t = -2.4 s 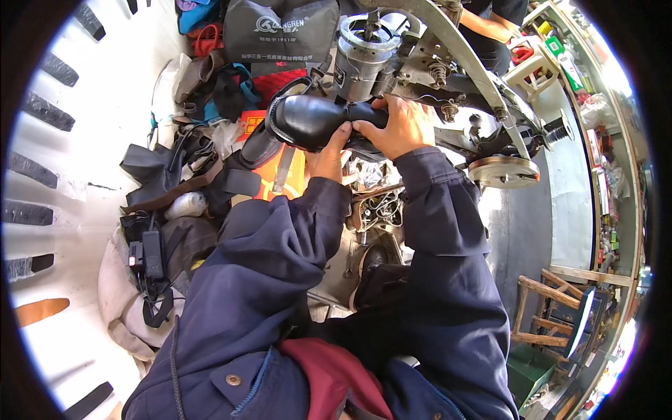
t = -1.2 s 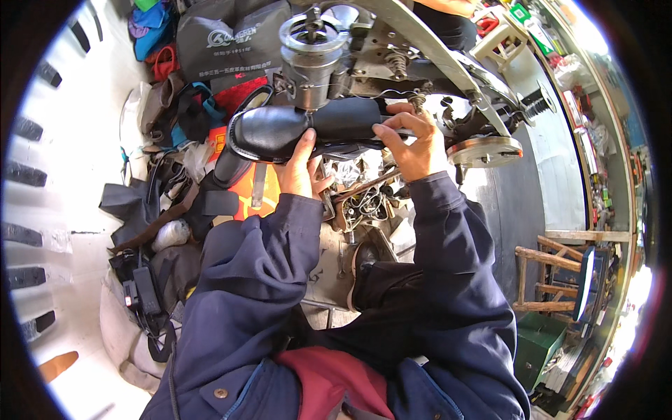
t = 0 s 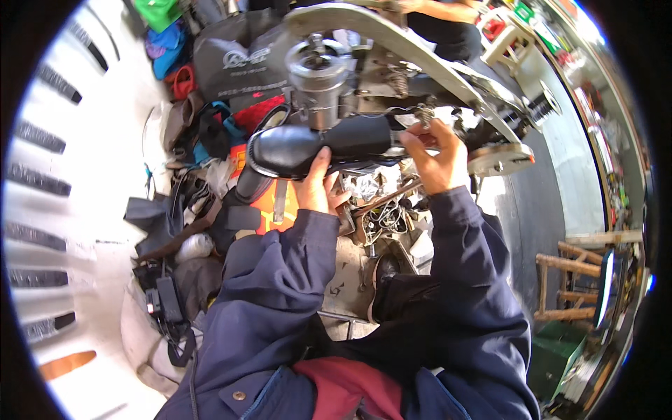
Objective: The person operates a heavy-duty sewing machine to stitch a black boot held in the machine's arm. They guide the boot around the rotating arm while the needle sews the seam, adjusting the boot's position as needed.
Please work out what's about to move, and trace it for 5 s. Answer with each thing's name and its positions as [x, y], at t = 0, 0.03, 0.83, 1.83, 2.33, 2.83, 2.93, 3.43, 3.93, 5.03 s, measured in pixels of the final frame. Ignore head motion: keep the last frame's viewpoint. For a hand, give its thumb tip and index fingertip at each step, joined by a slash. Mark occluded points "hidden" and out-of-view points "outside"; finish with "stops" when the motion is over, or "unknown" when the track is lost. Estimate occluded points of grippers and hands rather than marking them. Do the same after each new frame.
left hand: [321, 153]/[321, 153] [323, 153]/[322, 153] [334, 155]/[319, 153] [330, 152]/[324, 151] [329, 148]/[322, 148] [331, 147]/[326, 150] [331, 148]/[326, 151] [325, 155]/[327, 150] [324, 153]/[327, 152] [326, 157]/[308, 147]
right hand: [400, 139]/[404, 135] [401, 138]/[404, 132] [372, 116]/[385, 114] [499, 162]/[499, 170] [470, 181]/[471, 186] [494, 172]/[494, 182] [471, 176]/[472, 186] [487, 177]/[487, 181] [499, 175]/[499, 180] [496, 175]/[496, 179]

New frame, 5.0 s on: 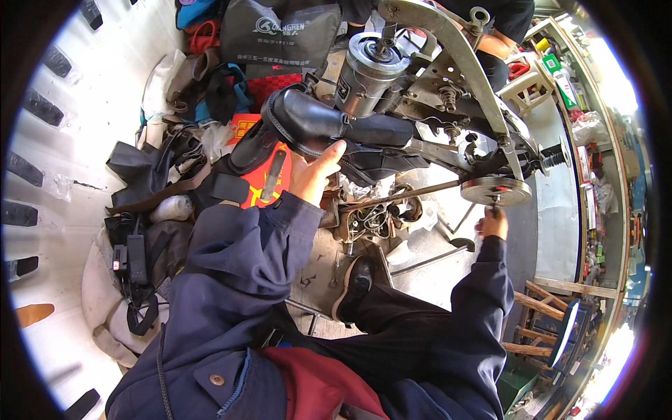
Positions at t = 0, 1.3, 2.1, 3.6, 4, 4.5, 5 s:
left hand: [341, 145]/[320, 132] [343, 147]/[325, 134] [344, 151]/[319, 132] [341, 143]/[324, 131] [341, 142]/[321, 129] [341, 142]/[313, 123] [344, 142]/[315, 119]
right hand: [487, 204]/[486, 208] [404, 150]/[415, 131] [383, 133]/[397, 123] [456, 200]/[460, 204] [518, 197]/[515, 202] [483, 194]/[480, 196] [466, 196]/[464, 200]

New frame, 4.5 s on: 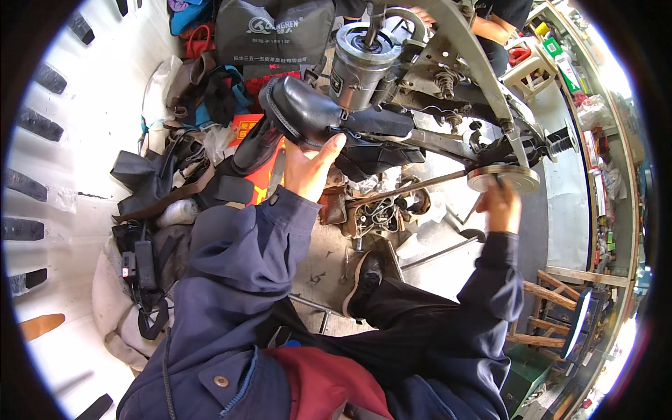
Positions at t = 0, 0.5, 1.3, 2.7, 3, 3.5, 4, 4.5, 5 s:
black leather boot: [338, 122] [339, 121] [340, 119] [336, 117] [336, 118] [334, 115] [333, 113] stops
left hand: [341, 137]/[312, 120] [343, 137]/[314, 115] [342, 134]/[320, 119] [338, 130]/[321, 118] [334, 129]/[307, 119] [334, 132]/[318, 142] [340, 128]/[348, 137] [337, 130]/[338, 141] [335, 126]/[336, 139]
right hand: [490, 183]/[487, 186] [473, 186]/[471, 190] [468, 193]/[477, 194] [365, 127]/[370, 124] [361, 124]/[374, 119] [354, 123]/[373, 119] [352, 123]/[373, 120] [351, 124]/[374, 114] [350, 124]/[374, 108]

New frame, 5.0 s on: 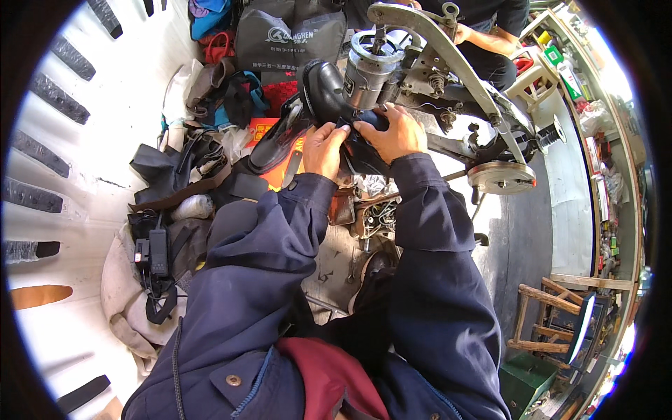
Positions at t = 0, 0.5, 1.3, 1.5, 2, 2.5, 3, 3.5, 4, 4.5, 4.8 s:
black leather boot: [344, 111] [344, 115] [347, 114] [354, 119] stops
left hand: [346, 126]/[347, 138] [348, 129]/[350, 138] [354, 124]/[352, 139] stops
right hand: [359, 125]/[381, 112] [360, 125]/[379, 113] [367, 129]/[378, 110] [395, 126]/[402, 110] [390, 125]/[397, 112] [389, 120]/[394, 117] [392, 129]/[395, 119] [472, 196]/[478, 202] [517, 184]/[515, 187] [470, 192]/[471, 192] [515, 193]/[516, 197]

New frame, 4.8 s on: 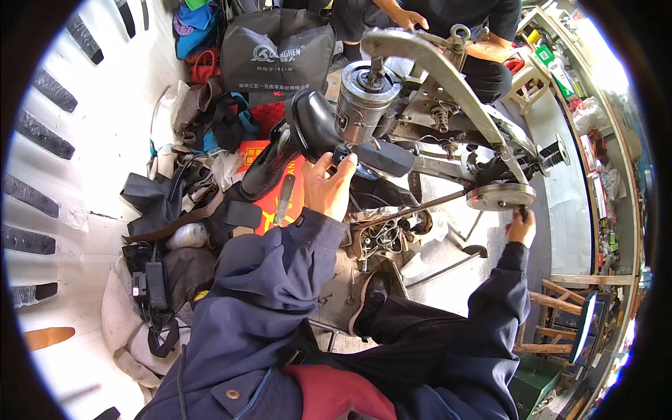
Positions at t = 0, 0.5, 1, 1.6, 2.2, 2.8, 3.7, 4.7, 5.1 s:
black leather boot: [346, 146] [345, 145] [346, 147] [351, 149] [355, 151] [357, 156] [361, 151] [350, 147] [351, 145]
metal hand wheel with crank handle: [501, 197] [499, 198] [500, 197] [500, 197] [499, 195] [495, 195] [493, 194] [487, 186] [486, 181]
left hand: [351, 156]/[345, 168] [350, 158]/[348, 166] [351, 157]/[350, 163] [348, 157]/[346, 160] [346, 157]/[346, 162] [347, 160]/[350, 156] [362, 154]/[337, 168] [345, 148]/[339, 146] [348, 144]/[335, 141]
right hand: [513, 206]/[514, 209] [522, 202]/[519, 204] [517, 201]/[513, 204] [520, 200]/[517, 206] [462, 211]/[468, 204] [459, 212]/[466, 205] [457, 211]/[465, 203] [453, 208]/[456, 221] [455, 208]/[461, 222]

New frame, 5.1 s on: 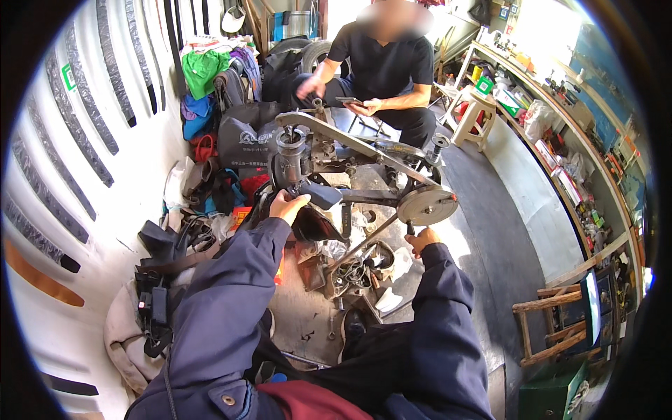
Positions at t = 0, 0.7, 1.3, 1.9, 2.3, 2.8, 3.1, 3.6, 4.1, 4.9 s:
metal hand wheel with crank handle: [427, 206] [430, 207] [430, 207] [430, 207] [430, 207] [430, 207] [430, 207] [430, 207] [439, 212] [445, 217]
right hand: [406, 236]/[416, 248] [376, 213]/[381, 212] [311, 195]/[327, 193] [309, 200]/[329, 187] [314, 203]/[331, 187] [312, 196]/[333, 194] [316, 189]/[333, 195] [320, 184]/[336, 190] [419, 232]/[429, 238] [463, 217]/[463, 222]

